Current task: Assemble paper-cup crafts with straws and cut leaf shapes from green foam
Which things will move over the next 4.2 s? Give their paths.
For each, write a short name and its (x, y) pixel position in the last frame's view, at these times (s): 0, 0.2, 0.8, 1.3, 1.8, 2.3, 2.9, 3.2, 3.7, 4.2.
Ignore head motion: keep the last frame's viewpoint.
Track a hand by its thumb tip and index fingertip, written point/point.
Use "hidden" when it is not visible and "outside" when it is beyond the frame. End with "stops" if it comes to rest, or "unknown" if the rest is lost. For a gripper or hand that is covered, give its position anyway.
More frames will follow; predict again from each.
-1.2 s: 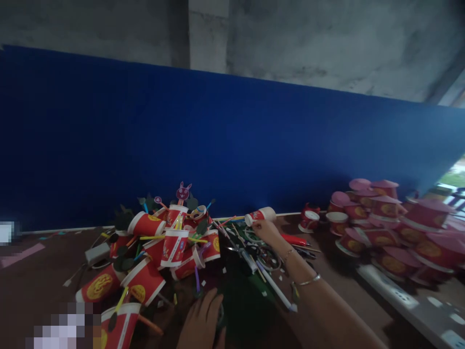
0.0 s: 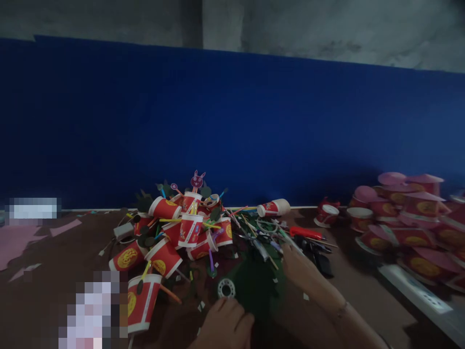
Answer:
white marker pen with blue end: hidden hidden hidden hidden (252, 251) (248, 257) (243, 295) stops
left hand: (247, 323)/(248, 319) (232, 305)/(237, 287) (234, 304)/(236, 286) (236, 306)/(236, 286) (234, 305)/(235, 287) (238, 319)/(243, 297) (236, 323)/(241, 299) (231, 323)/(235, 299) (231, 317)/(234, 305) (227, 323)/(232, 295)

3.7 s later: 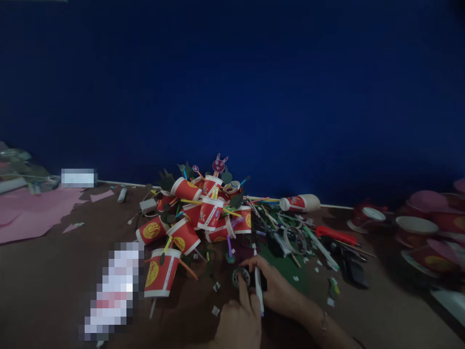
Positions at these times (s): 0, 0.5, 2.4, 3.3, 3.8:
white marker pen with blue end: (259, 290) (259, 288) (231, 247) (230, 245) (240, 244)
left hand: (246, 304)/(249, 293) (241, 308)/(247, 283) unknown
right hand: (254, 288)/(249, 275) (254, 285)/(252, 274) (227, 260)/(233, 267) (226, 258)/(231, 263) (235, 251)/(236, 258)

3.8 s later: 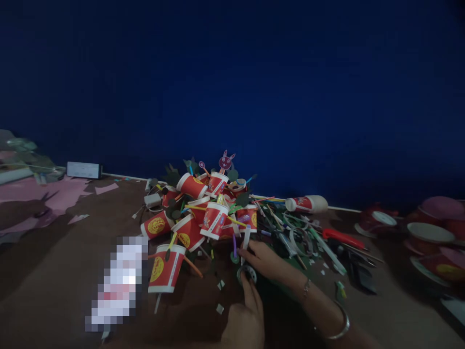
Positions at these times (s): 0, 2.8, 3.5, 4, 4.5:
white marker pen with blue end: (246, 243) (262, 286) (261, 285) (259, 283) (291, 331)
left hand: (250, 306)/(251, 283) (243, 291)/(245, 293) unknown
right hand: (240, 250)/(241, 257) (257, 291)/(249, 265) (251, 289)/(251, 258) (252, 290)/(252, 257) (274, 306)/(264, 298)

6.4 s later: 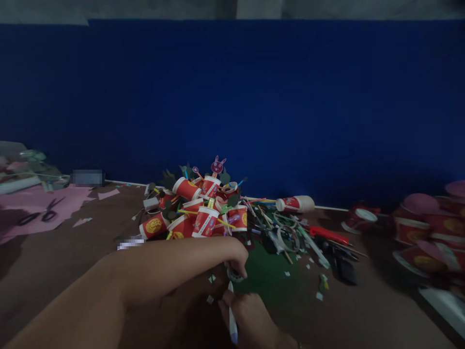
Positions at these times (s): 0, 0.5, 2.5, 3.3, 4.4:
round metal bearing ring: (235, 272) (235, 272) (235, 274) (237, 272) (252, 277)
white marker pen with blue end: (232, 314) (253, 314) (277, 278) (281, 269) (276, 265)
left hand: (240, 283)/(232, 277) (241, 284)/(232, 277) (244, 279)/(239, 274) (249, 280)/(241, 274) (254, 293)/(252, 266)
right hand: (226, 303)/(223, 306) (242, 307)/(242, 322) (267, 274)/(279, 295) (278, 262)/(285, 279) (269, 257)/(274, 272)

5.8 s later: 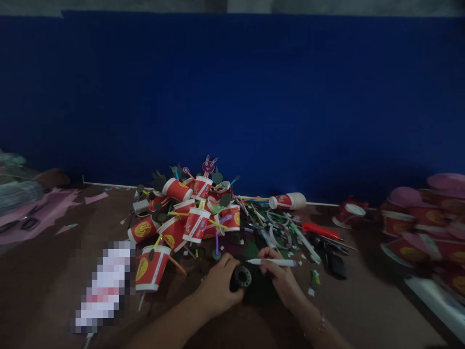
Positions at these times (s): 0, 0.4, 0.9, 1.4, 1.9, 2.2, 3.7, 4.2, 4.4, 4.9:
round metal bearing ring: (243, 277) (244, 277) (243, 278) (242, 277) (239, 279) (237, 278) (238, 278) (244, 287) stops
white marker pen with blue end: (272, 262) (271, 265) (266, 273) (263, 275) (258, 288) (253, 295) (258, 278) (262, 270) stops
left hand: (241, 290)/(244, 272) (243, 292)/(245, 271) (244, 289)/(242, 277) (244, 288)/(246, 272) (243, 293)/(244, 271) (243, 292)/(243, 271) (243, 291)/(238, 275) (241, 301)/(240, 282) (239, 304)/(241, 282) (237, 303)/(240, 282)
right hand: (261, 261)/(262, 260) (259, 261)/(262, 266) (256, 268)/(255, 275) (253, 272)/(252, 277) (249, 282)/(246, 285) (245, 284)/(244, 288) (248, 272)/(248, 279) (257, 270)/(250, 271) stops

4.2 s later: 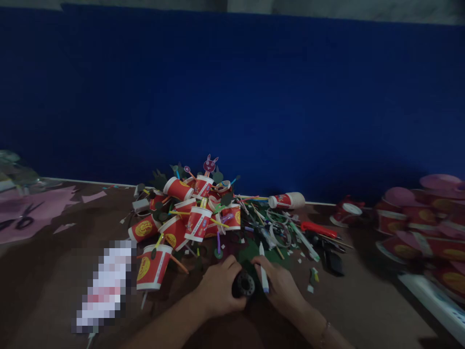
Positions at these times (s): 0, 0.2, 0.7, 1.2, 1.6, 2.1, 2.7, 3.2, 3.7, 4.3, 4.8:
round metal bearing ring: (246, 285) (244, 287) (243, 287) (243, 287) (242, 287) (242, 290) (242, 290) (243, 288) (241, 287) (241, 287) (236, 286)
white marker pen with blue end: (263, 269) (263, 270) (263, 271) (263, 271) (265, 273) (267, 277) (278, 275) (267, 289) (260, 286) (247, 269) (240, 274)
left hand: (243, 299)/(241, 280) (241, 302)/(242, 280) (239, 301)/(241, 280) (238, 302)/(241, 281) (237, 301)/(242, 281) (233, 302)/(243, 281) (236, 304)/(242, 281) (239, 302)/(243, 281) (239, 302)/(241, 281) stops
right hand: (258, 268)/(252, 269) (258, 269)/(251, 267) (259, 269)/(251, 268) (259, 270)/(251, 268) (260, 272)/(251, 266) (265, 280)/(251, 266) (267, 273)/(257, 255) (257, 287)/(255, 289) (250, 283)/(251, 291) (246, 273)/(248, 279) (240, 275)/(239, 279)

